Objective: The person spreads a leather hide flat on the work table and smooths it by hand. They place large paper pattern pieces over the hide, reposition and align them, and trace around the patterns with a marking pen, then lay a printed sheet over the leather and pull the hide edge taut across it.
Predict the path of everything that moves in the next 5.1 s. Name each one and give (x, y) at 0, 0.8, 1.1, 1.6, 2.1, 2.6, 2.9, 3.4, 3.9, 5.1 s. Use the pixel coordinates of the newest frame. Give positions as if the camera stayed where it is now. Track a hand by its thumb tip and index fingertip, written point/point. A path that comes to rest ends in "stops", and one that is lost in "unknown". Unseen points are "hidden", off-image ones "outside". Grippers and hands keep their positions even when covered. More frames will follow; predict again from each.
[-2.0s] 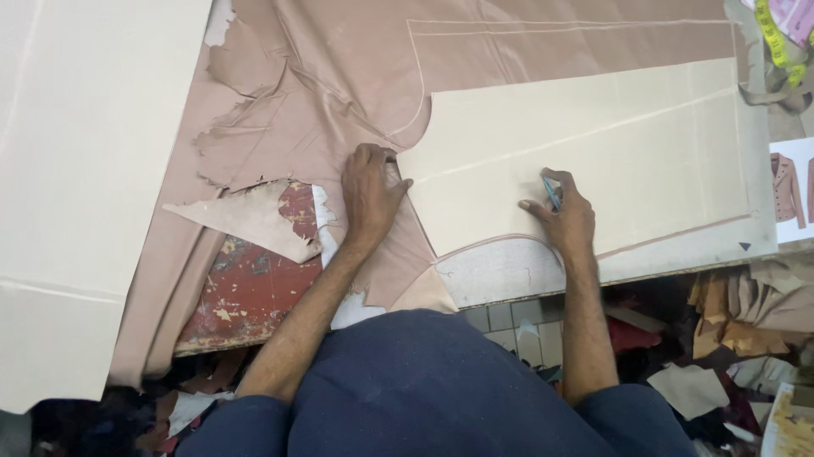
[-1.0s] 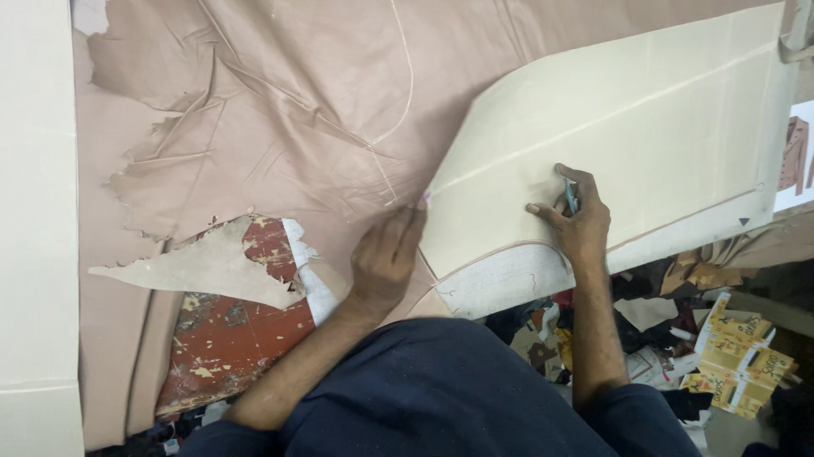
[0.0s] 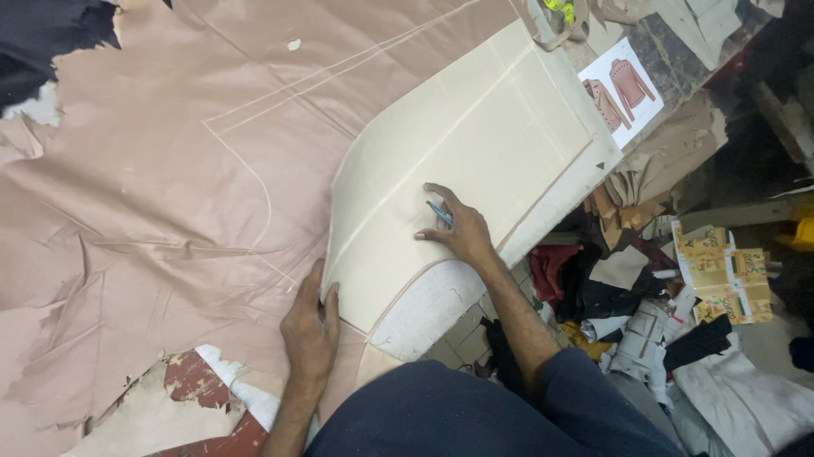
cream card pattern piece: (458, 171) (501, 201) (443, 175) (452, 212) (469, 224) (478, 209) (478, 213) (455, 226) (463, 233) (465, 222)
blue utility knife: (440, 213) (447, 217) (450, 219) (459, 254) (519, 158) (509, 150) (507, 150) (500, 159) (508, 162) (508, 161)
left hand: (333, 287)/(323, 257) (393, 343)/(408, 319) (335, 297)/(298, 262) (331, 330)/(278, 295) (348, 344)/(323, 307) (375, 329)/(332, 325) (403, 266)/(336, 275) (388, 272)/(313, 284) (394, 276)/(318, 283) (394, 275)/(320, 283)
right hand: (416, 239)/(432, 188) (432, 256)/(447, 214) (423, 241)/(439, 195) (439, 272)/(449, 228) (502, 179)/(508, 141) (494, 174)/(494, 135) (493, 172)/(492, 135) (486, 183)/(486, 138) (497, 187)/(496, 141) (495, 185)/(496, 140)

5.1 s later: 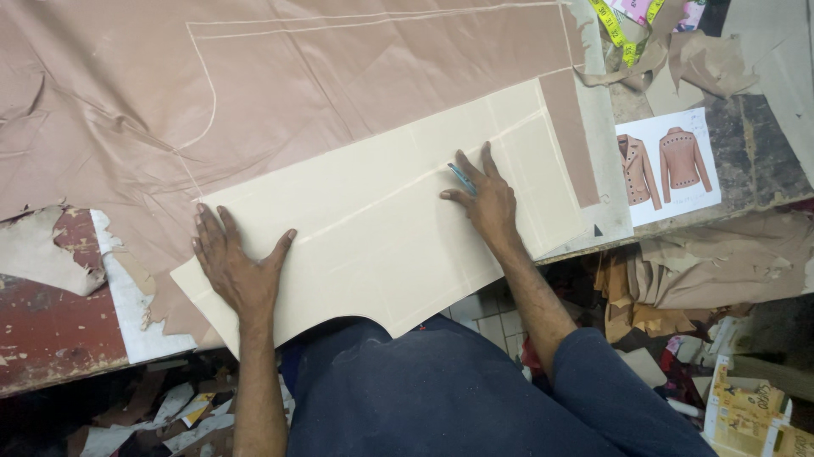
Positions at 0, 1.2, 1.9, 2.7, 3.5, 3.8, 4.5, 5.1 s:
cream card pattern piece: (388, 218) (415, 220) (421, 217) (398, 219) (412, 215) (407, 219) (399, 209) outside
blue utility knife: (462, 179) (284, 176) (260, 174) (498, 101) (586, 75) (609, 67) (621, 120) (621, 120)
left hand: (295, 236)/(218, 209) (298, 231)/(227, 212) (301, 233)/(229, 214) (298, 237)/(231, 213) (298, 240)/(236, 213) (299, 240)/(229, 215) (195, 231)/(179, 229) outside
right hand: (439, 197)/(458, 153) (294, 186)/(272, 172) (235, 196)/(220, 190) (479, 111)/(464, 104) (603, 72)/(593, 70) (619, 71)/(610, 65) (592, 167)/(597, 156) (578, 148)/(590, 142)

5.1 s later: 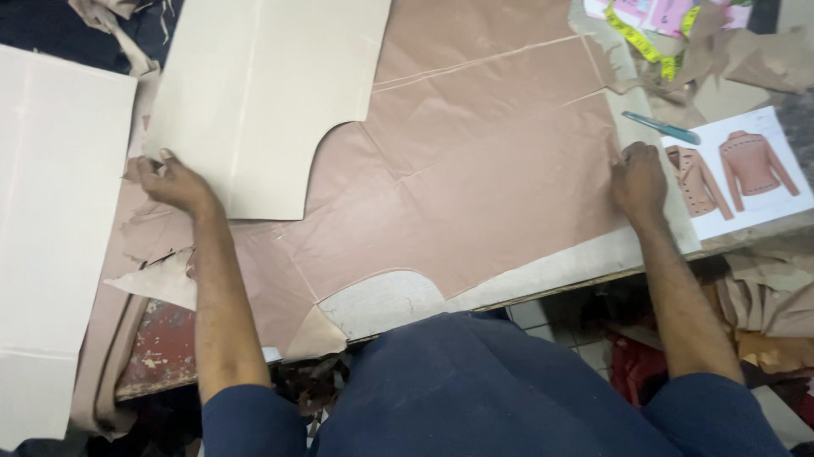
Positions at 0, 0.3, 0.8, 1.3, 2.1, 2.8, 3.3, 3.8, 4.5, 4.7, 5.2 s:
cream card pattern piece: (265, 83) (284, 96) (292, 115) (212, 106) (258, 104) stops
blue utility knife: (663, 128) (663, 128) (663, 128) (663, 128) (650, 122) (309, 249) (317, 246) (367, 327) (629, 201) (643, 203) (655, 218)
tan leather jacket panel: (471, 209) (477, 213) (483, 213) (460, 219) (474, 214) (474, 214) (474, 214) (474, 214) (461, 213) (467, 214) (468, 230)
left hand: (157, 143)/(148, 144) (182, 153)/(175, 157) (194, 156)/(188, 160) (161, 175)/(134, 174) (258, 270)/(246, 273) (276, 253)/(254, 227) (266, 253)/(275, 227) (283, 248)/(276, 229) (305, 246)/(273, 225) (310, 261)/(266, 247) (315, 278)/(294, 268)
right hand: (615, 160)/(627, 153) (627, 164)/(637, 165) (555, 175)/(580, 146) (439, 217)/(428, 199) (651, 127)/(656, 118) (293, 261)/(288, 243) (298, 260)/(290, 242) (348, 340)/(341, 317) (598, 208)/(624, 201) (621, 213)/(650, 213) (647, 219)/(667, 217)

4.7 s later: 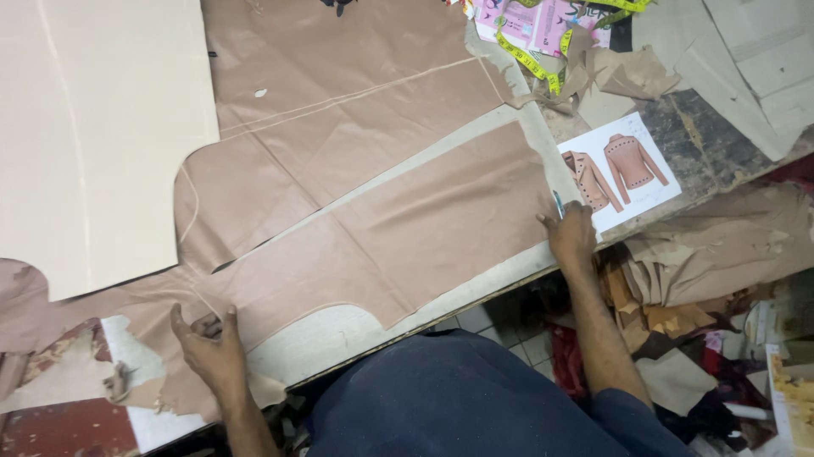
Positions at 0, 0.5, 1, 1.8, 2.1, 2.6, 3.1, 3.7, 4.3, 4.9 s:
blue utility knife: (558, 204) (579, 214) (584, 227) (589, 199) (631, 195) (688, 172) (715, 190) (702, 183) (715, 190) (710, 188)
tan leather jacket panel: (401, 235) (404, 252) (406, 259) (401, 257) (411, 256) (414, 244) stops
left hand: (234, 312)/(177, 304) (243, 330)/(215, 323) (418, 250)/(374, 226) (542, 209)/(524, 169) (552, 216)/(541, 176) (552, 215)/(540, 177) (551, 215)/(539, 177) (552, 215)/(539, 178) (554, 215)/(541, 177) (561, 222)/(547, 178)
right hand: (541, 217)/(565, 214) (563, 220)/(579, 216) (569, 231)/(581, 221) (574, 200)/(584, 197) (605, 204)/(630, 190) (647, 173)/(696, 167) (684, 187)/(695, 186) (670, 179)/(678, 175) (685, 188)/(696, 187) (686, 187)/(702, 184)

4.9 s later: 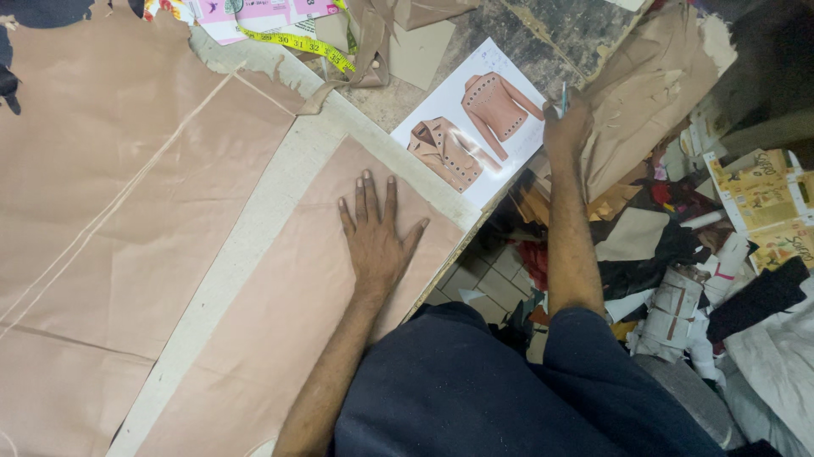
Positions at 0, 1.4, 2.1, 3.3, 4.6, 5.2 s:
cream card pattern piece: outside outside outside (313, 348) (309, 357) (311, 357)
blue utility knife: (563, 99) (447, 216) (343, 332) (373, 287) (369, 261) (366, 261)
tan leather jacket panel: (295, 311) (318, 304) (374, 180) stops
left hand: (425, 221)/(387, 178) outside outside outside (211, 427)/outside (198, 429)/outside
right hand: (545, 99)/(559, 88) (437, 236)/(441, 207) (333, 338)/(326, 321) (370, 308)/(346, 278) (359, 293)/(358, 237) (359, 290)/(355, 235)

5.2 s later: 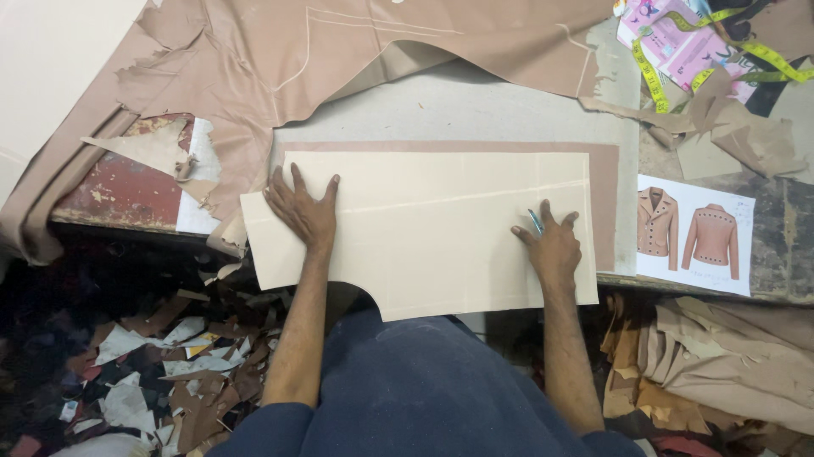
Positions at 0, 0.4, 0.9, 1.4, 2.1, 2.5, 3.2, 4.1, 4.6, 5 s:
blue utility knife: (535, 221) (541, 222) (542, 225) (545, 226) (556, 231) (562, 233) (561, 234) (565, 218) (310, 152) (314, 152)
right hand: (511, 230)/(548, 201) (518, 236)/(548, 200) (519, 239)/(550, 204) (521, 239)/(549, 204) (530, 242)/(558, 211) (536, 245)/(564, 218) (538, 246)/(564, 218) (540, 226)/(560, 205) (314, 155)/(303, 145) (317, 159)/(310, 146)

